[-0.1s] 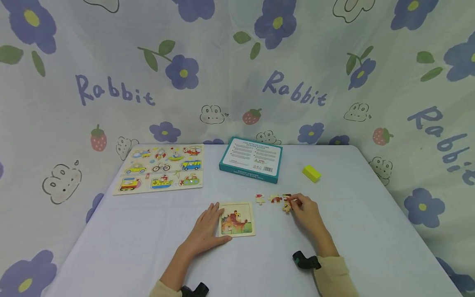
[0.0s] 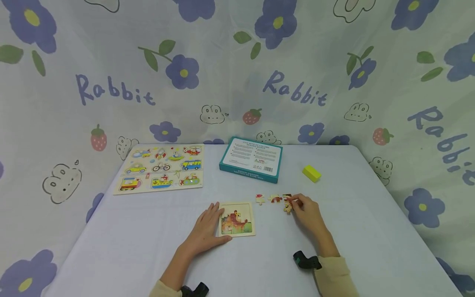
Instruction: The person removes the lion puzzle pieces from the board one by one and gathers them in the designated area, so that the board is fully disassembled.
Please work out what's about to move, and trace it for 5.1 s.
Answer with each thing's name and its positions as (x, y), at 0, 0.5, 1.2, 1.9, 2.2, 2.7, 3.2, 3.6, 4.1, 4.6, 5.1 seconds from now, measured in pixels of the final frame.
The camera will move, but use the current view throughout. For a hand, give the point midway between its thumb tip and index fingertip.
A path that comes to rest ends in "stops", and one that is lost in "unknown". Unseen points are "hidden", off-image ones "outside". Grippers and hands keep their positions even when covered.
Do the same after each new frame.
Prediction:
right hand: (288, 203) (291, 205) (294, 205) (277, 207) (269, 208) (254, 215) (242, 221) (237, 221) (236, 221) stops

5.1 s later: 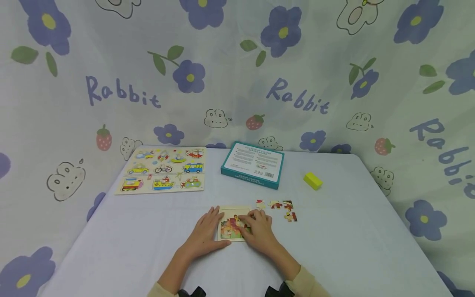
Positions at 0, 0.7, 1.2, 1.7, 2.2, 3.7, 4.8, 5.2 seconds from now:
lion puzzle center piece with red mane: (236, 224) (236, 223) (237, 222) (239, 220) (249, 218) (279, 214) stops
right hand: (233, 225) (234, 225) (234, 226) (237, 223) (247, 218) (278, 215) (273, 217) (259, 222)

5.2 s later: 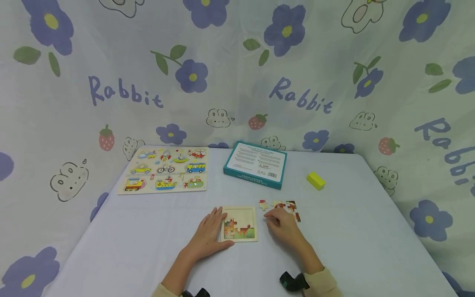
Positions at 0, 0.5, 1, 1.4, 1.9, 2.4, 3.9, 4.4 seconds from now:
lion puzzle edge piece with tail and foliage: (229, 224) (229, 224) (229, 224) (229, 224) (230, 223) (231, 224) (261, 216) (268, 216)
right hand: (262, 222) (241, 230) (232, 229) (227, 227) (227, 228) (227, 227) (259, 215) (266, 213)

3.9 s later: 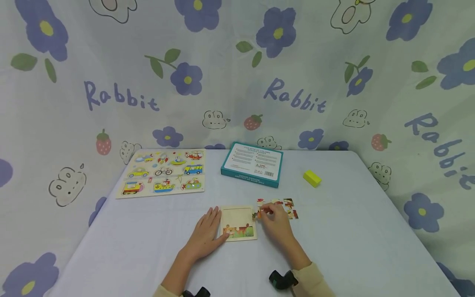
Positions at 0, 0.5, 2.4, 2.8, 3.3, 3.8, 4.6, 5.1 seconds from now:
right hand: (257, 213) (264, 212) (251, 219) (244, 226) (242, 231) (243, 232) (242, 231) (243, 227)

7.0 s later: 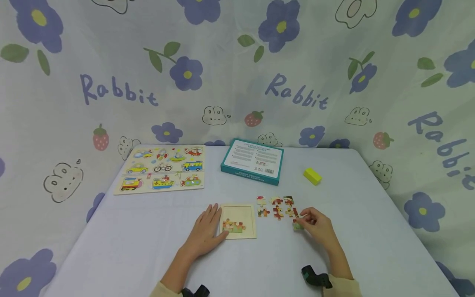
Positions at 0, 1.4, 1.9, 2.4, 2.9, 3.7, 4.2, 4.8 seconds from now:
right hand: (296, 221) (294, 225) (271, 230) (257, 232) (245, 234) (234, 233) stops

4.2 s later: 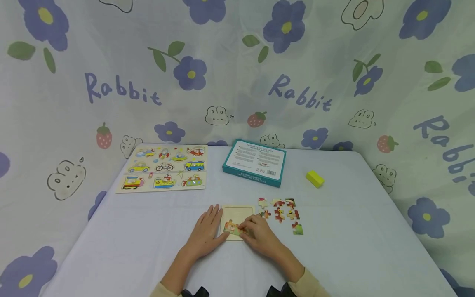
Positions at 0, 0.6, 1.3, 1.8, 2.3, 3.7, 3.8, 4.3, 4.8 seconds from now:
lion puzzle edge piece with legs and grass: (235, 230) (235, 229) (237, 229) (242, 231) (253, 226) (283, 221) (282, 222) (282, 226) (281, 227)
right hand: (235, 236) (233, 233) (234, 234) (237, 232) (250, 226) (279, 222) (279, 223) (279, 227) (279, 228)

